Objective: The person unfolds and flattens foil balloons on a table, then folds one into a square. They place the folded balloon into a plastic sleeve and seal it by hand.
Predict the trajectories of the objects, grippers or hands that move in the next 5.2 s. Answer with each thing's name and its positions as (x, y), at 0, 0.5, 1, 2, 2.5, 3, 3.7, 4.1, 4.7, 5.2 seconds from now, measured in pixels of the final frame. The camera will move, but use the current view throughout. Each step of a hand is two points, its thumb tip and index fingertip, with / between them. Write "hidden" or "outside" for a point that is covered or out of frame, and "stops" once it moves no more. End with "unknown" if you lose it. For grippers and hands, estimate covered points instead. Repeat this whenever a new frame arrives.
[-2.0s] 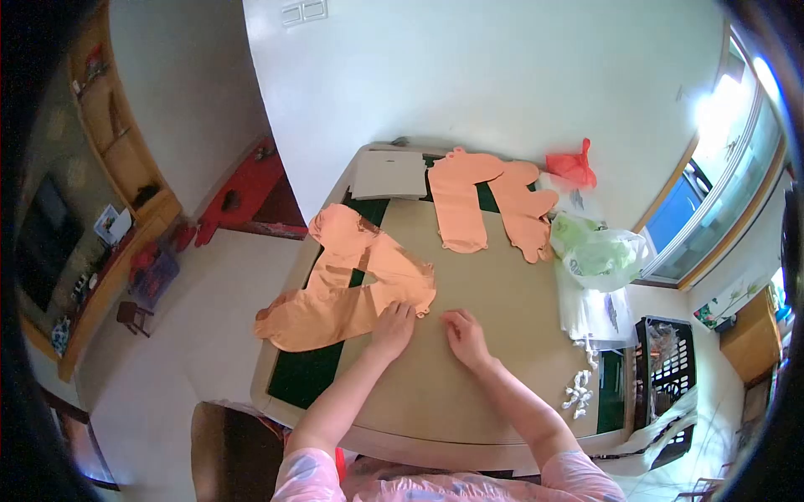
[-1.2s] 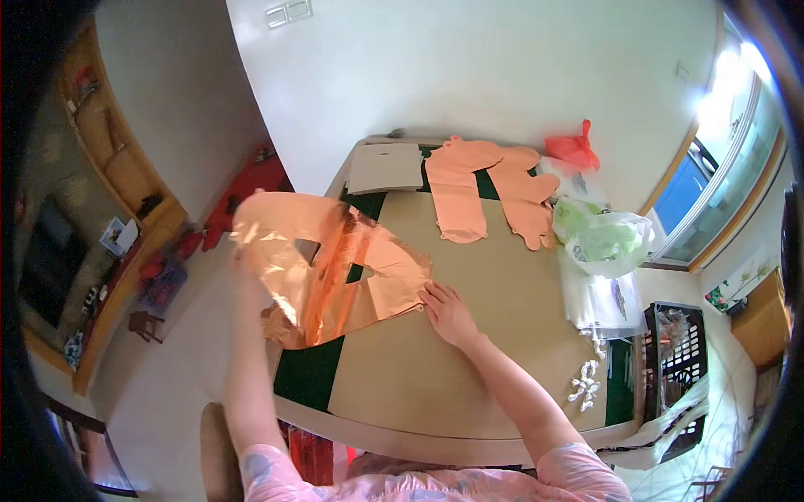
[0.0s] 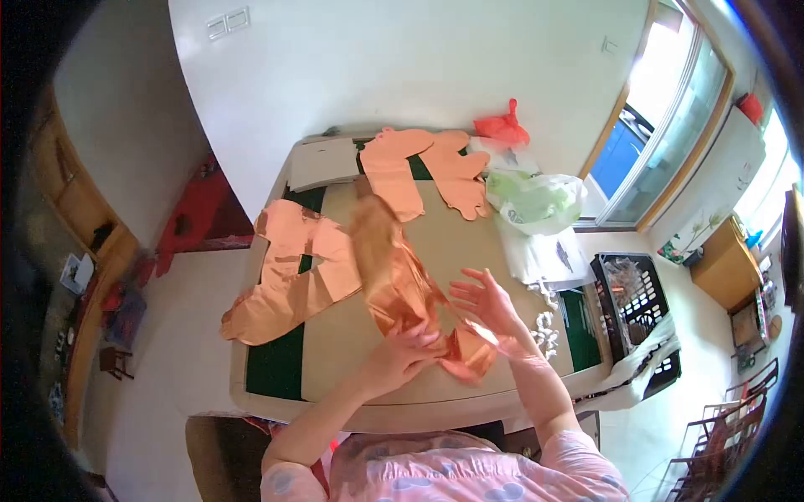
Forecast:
rose gold letter A foil balloon: (402, 291) (459, 315) (437, 319) (423, 301) (448, 293) stops
left hand: (430, 359)/(439, 351) (420, 379)/(424, 370) (408, 322)/(403, 297) (342, 280)/(334, 279) (418, 235)/(417, 224) (468, 217)/(468, 204) (454, 214)/(455, 202) (452, 209)/(456, 191) (454, 216)/(453, 199) (463, 226)/(459, 201)
right hand: (482, 271)/(462, 271) (517, 313)/(519, 298) (475, 317)/(475, 296) (470, 277)/(473, 258) (454, 189)/(459, 187) (476, 169)/(476, 170) (476, 215)/(475, 214) (474, 217)/(474, 206) (477, 214)/(476, 196) (476, 207)/(473, 198)

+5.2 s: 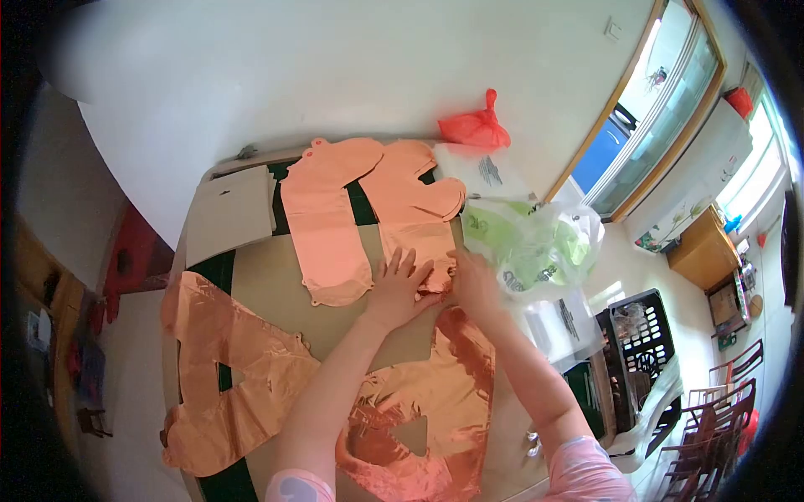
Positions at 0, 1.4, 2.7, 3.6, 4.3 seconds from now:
rose gold letter Y foil balloon: (413, 211) (513, 129) (401, 403) (407, 394) (404, 393)
left hand: (433, 298)/(425, 259) (431, 279)/(411, 242) (375, 497)/(354, 468) outside/(373, 478) (392, 499)/(384, 474)
right hand: (452, 272)/(448, 256) (552, 141)/(550, 130) (408, 479)/(401, 456) (416, 483)/(410, 458) (456, 422)/(463, 394)

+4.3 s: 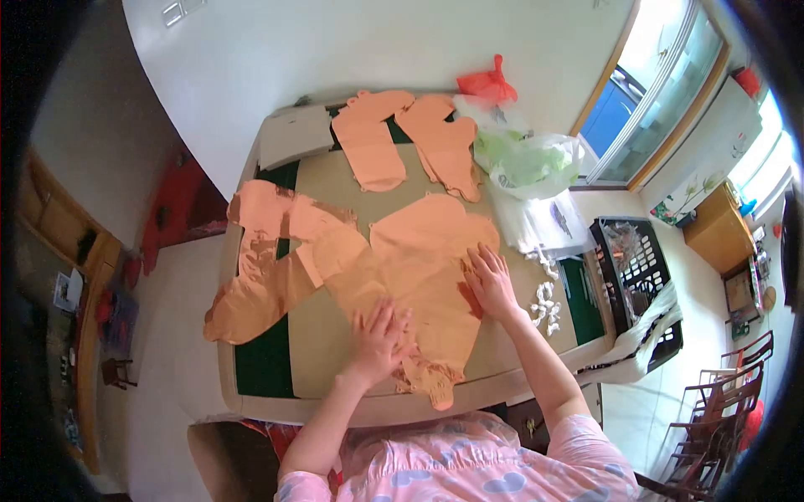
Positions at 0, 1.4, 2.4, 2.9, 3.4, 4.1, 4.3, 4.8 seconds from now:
rose gold letter Y foil balloon: (427, 286) (423, 305) stops
rose gold long letter foil balloon: (369, 138) (369, 130) (371, 126) (400, 69) (477, 106) (500, 256) (475, 244) (472, 257)
left hand: (411, 344)/(407, 309) (377, 177)/(374, 177) (372, 153)/(371, 139) (374, 143)/(368, 132) (358, 151)/(359, 143) (400, 331)/(399, 250) (456, 245)/(443, 147) (483, 221)/(490, 202)
right hand: (467, 276)/(472, 250) (386, 159)/(390, 161) (394, 132)/(395, 130) (443, 82)/(443, 75) (570, 69)/(563, 66) (652, 160)/(626, 162) (624, 195)/(602, 182) (626, 192)/(607, 167)

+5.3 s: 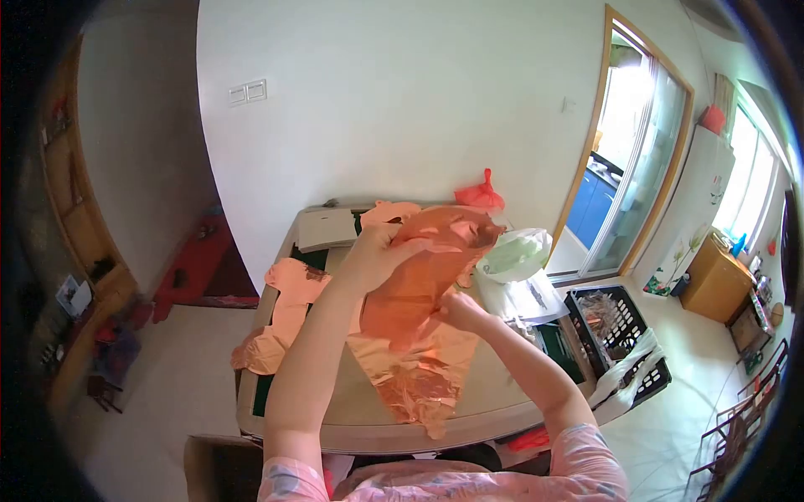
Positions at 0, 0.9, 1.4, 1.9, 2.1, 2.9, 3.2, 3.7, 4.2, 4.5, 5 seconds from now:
rose gold long letter foil balloon: (421, 270) (423, 331) (427, 336) stops
left hand: (424, 242)/(426, 233) (411, 400)/(428, 390) (387, 385)/(389, 368) (393, 402)/(396, 389) (391, 408)/(398, 396) (392, 398)/(397, 383) (432, 366)/(434, 351) (430, 367)/(427, 351) (390, 357)/(384, 345) (394, 358)/(389, 344) (395, 358)/(391, 344)
right hand: (435, 321)/(434, 312) (451, 311)/(445, 298) (459, 350)/(457, 336) (475, 388)/(465, 372) (478, 403)/(462, 387) (479, 400)/(463, 387) (463, 356)/(460, 344) (460, 355)/(458, 343) (457, 354)/(451, 338) stops

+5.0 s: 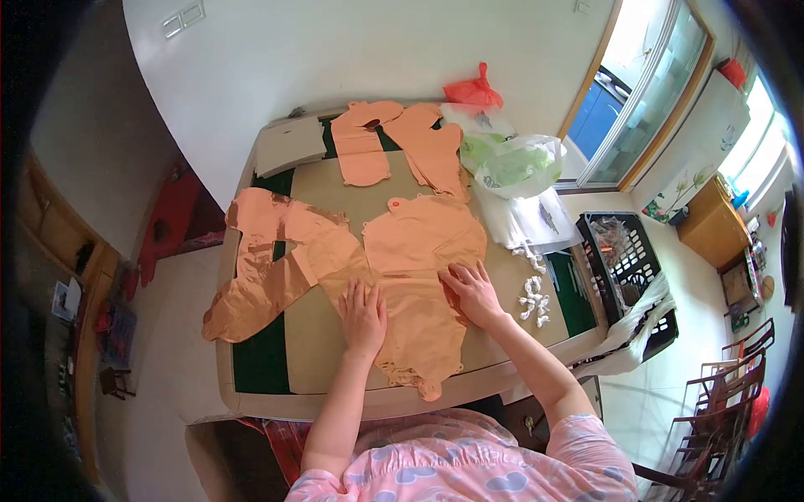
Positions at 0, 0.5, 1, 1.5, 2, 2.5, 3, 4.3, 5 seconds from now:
left hand: (382, 303)/(375, 285) (407, 301)/(405, 283) (388, 240)/(386, 227) (382, 220)/(380, 218) (372, 273)/(375, 262) (386, 368)/(393, 357) (395, 366)/(397, 350) (407, 333)/(400, 310) (421, 343)/(420, 325)
right hand: (453, 299)/(442, 272) (461, 294)/(452, 278) (457, 283)/(451, 266) (450, 272)/(440, 260) (482, 297)/(478, 287) (468, 352)/(470, 349) (472, 348)/(472, 342) (465, 301)/(460, 287) (465, 274)/(463, 269)

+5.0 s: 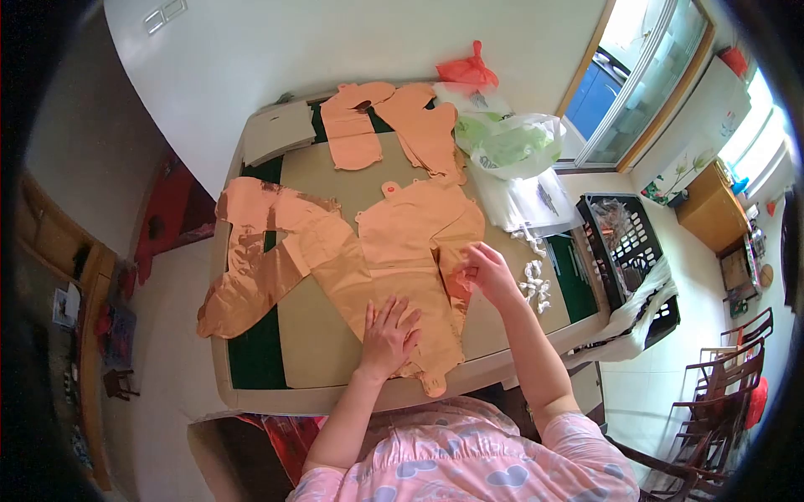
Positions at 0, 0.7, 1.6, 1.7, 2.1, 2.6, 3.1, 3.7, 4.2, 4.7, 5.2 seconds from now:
rose gold letter Y foil balloon: (455, 270) (440, 265) (433, 271) (433, 270) (432, 270) (423, 286) (427, 274) (420, 284) (417, 287) (413, 285) (418, 290)
left hand: (418, 332)/(417, 314) (417, 331)/(417, 312) (422, 261)/(411, 235) (422, 262)/(410, 236) unknown
right hand: (463, 259)/(460, 254) (436, 297)/(431, 276) (444, 271)/(443, 251) (455, 228)/(462, 211) (447, 185)/(456, 183) (377, 218)/(382, 213) (423, 189)/(423, 195) (428, 258)/(419, 238) stops

